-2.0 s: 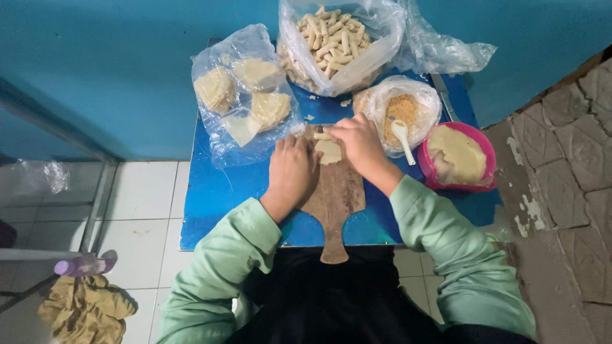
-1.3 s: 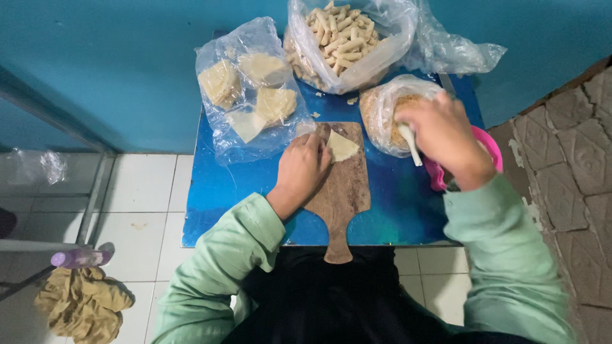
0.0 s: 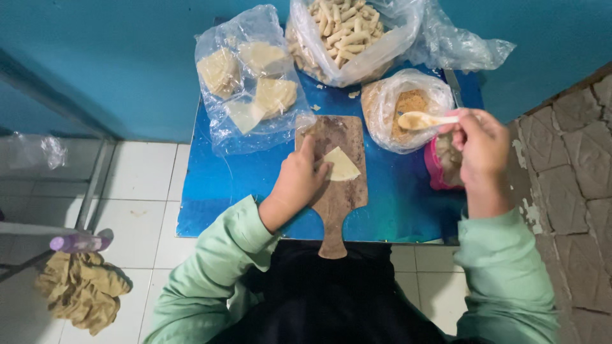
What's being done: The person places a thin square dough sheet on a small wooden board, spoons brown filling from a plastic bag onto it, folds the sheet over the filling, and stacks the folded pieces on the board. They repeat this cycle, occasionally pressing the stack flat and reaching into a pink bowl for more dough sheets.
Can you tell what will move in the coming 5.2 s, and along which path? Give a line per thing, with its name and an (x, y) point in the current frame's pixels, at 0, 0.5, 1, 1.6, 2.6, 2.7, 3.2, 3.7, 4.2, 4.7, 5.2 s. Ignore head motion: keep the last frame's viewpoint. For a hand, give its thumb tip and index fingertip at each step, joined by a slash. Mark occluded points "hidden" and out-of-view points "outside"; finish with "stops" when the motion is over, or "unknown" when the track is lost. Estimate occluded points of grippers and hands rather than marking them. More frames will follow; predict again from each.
white plastic spoon: (427, 120) (352, 166) (423, 123) (405, 121) stops
thin dough sheet: (341, 165) (340, 166) (341, 167) (341, 166) (339, 158) (339, 159) (336, 158) (338, 157) (337, 156) (335, 150) (340, 138)
left hand: (328, 162)/(315, 145) (322, 166)/(319, 138) (327, 165)/(329, 143) (331, 172)/(334, 160) (336, 175)/(336, 162) (330, 174)/(328, 166) (323, 190)/(326, 175) (320, 181)/(327, 172) (323, 179)/(325, 168) (321, 172)/(326, 161) (307, 164)/(301, 160)
right hand: (460, 112)/(450, 113) (374, 172)/(367, 168) (423, 135)/(425, 127) (354, 174)/(358, 171) (345, 180)/(347, 173) (343, 175)/(346, 173) (338, 186)/(336, 176) (343, 171)/(344, 169) (342, 172)/(340, 164) (347, 173)/(336, 158) (351, 147)/(343, 129)

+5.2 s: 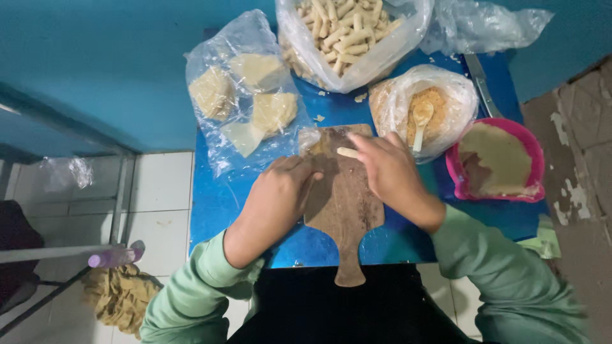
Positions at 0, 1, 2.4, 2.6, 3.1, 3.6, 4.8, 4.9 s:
thin dough sheet: (243, 138) (266, 161) (350, 199) stops
left hand: (316, 180)/(310, 176) (273, 156)/(267, 151) (333, 205)/(333, 175) (338, 207)/(331, 183) (341, 208)/(330, 198) (341, 208)/(332, 198) (333, 214)/(325, 209) (333, 213)/(325, 208)
right hand: (363, 153)/(352, 135) (431, 124)/(426, 114) (406, 206)/(390, 190) (383, 204)/(348, 184) (383, 199)/(365, 180) (382, 195)/(356, 176) (432, 154)/(419, 147) (423, 146)/(411, 142)

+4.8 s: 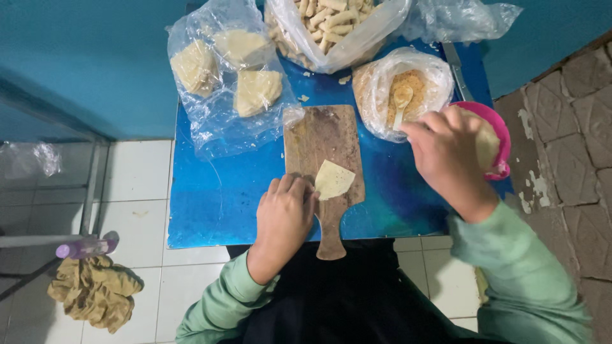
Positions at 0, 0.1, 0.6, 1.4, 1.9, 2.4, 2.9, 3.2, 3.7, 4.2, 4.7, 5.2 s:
white plastic spoon: (401, 104) (401, 104) (416, 87) (417, 121) (347, 173) (429, 99) (400, 105) stops
left hand: (316, 195)/(308, 190) (316, 194)/(308, 189) (303, 188)/(304, 181) (310, 188)/(309, 177) (311, 188)/(309, 177) (319, 184)/(317, 174) (325, 187)/(325, 176) (327, 188)/(326, 176) (325, 198)/(326, 187) (327, 196)/(326, 180) (322, 204)/(324, 184) (319, 192)/(325, 179)
right hand: (411, 137)/(399, 131) (403, 130)/(392, 126) (422, 84)/(428, 88) (455, 123)/(448, 122) (382, 183)/(374, 177) (453, 116)/(442, 108) (348, 183)/(349, 179) (350, 179)/(352, 171) (345, 189)/(343, 179) (338, 196)/(342, 186) (337, 201)/(334, 187) (340, 184)/(340, 179)

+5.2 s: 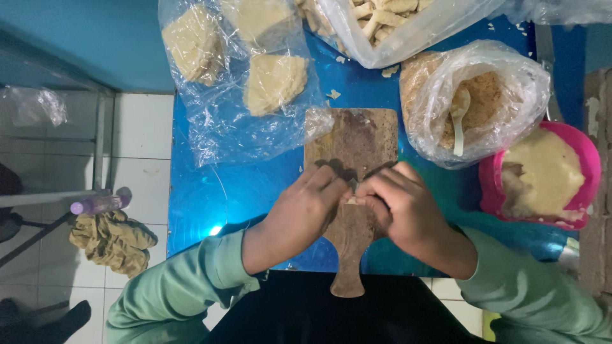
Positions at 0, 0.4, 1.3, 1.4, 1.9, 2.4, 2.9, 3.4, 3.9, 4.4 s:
thin dough sheet: (354, 195) (352, 191) (346, 176) (347, 172) hidden hidden hidden hidden hidden hidden
thin dough sheet: hidden hidden hidden hidden hidden hidden (344, 163) (351, 179) (362, 188) (350, 176)
left hand: (336, 205)/(344, 193) (335, 205)/(337, 192) (302, 171)/(300, 162) (271, 144)/(279, 123) (267, 84)/(269, 73) (270, 78)/(273, 79) (330, 169)/(337, 171) (344, 177)/(335, 157) (361, 192)/(371, 169) (271, 288)/(284, 281)
right hand: (361, 199)/(363, 193) (361, 197)/(361, 190) (366, 193)/(354, 170) (367, 186)/(352, 166) (417, 77)/(440, 11) (373, 142)/(376, 93) (351, 183)/(353, 165) (407, 203)/(424, 178) (470, 212)/(484, 189) (472, 204)/(487, 192)

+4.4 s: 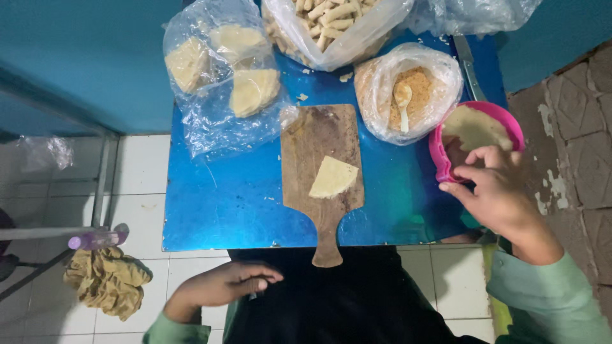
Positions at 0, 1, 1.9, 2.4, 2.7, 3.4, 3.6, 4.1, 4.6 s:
white plastic spoon: (403, 105) (403, 105) (403, 105) (403, 105) (403, 105) (403, 105) (403, 105) (403, 105) (412, 94)
thin dough sheet: (334, 178) (341, 182) (346, 165) stops
left hand: (268, 285)/(281, 279) (311, 175)/(313, 162) (316, 169)/(318, 154) (318, 172)/(320, 157) (319, 174)/(321, 158) (310, 191)/(312, 173) (310, 207)/(313, 190) (253, 295)/(260, 290) (321, 168)/(318, 156)
right hand: (443, 188)/(455, 176) (374, 183)/(340, 165) (381, 168)/(359, 139) (374, 186)/(340, 161) (369, 193)/(342, 175) (379, 182)/(359, 156) (382, 197)/(375, 180) (411, 123)/(406, 124) (425, 104)/(430, 110)

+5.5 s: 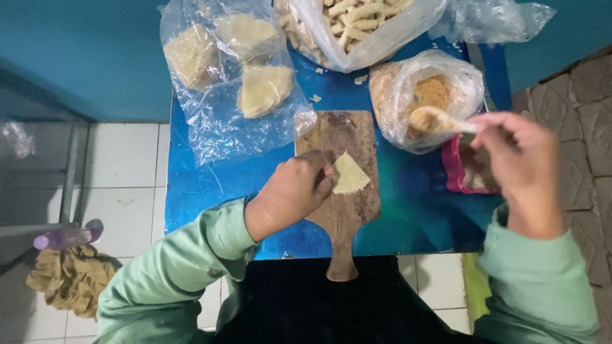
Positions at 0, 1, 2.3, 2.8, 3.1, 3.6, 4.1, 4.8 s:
white plastic spoon: (445, 121) (435, 135) (447, 114) stops
thin dough sheet: (349, 175) (348, 178) (344, 177) (343, 174) (342, 176) (341, 175) (341, 171) (339, 162)
left hand: (331, 177)/(327, 175) (334, 173)/(335, 160) (335, 197)/(343, 182) (344, 193)/(339, 186) (332, 184)/(331, 179) (332, 184)/(330, 176) (326, 185)/(333, 172) (326, 173)/(333, 158)
right hand: (483, 128)/(472, 123) (469, 146)/(461, 142) (357, 193)/(356, 179) (354, 196)/(355, 184) (350, 182)/(355, 174) (347, 182)/(351, 177) (345, 179)/(347, 174) (353, 170)/(343, 155)

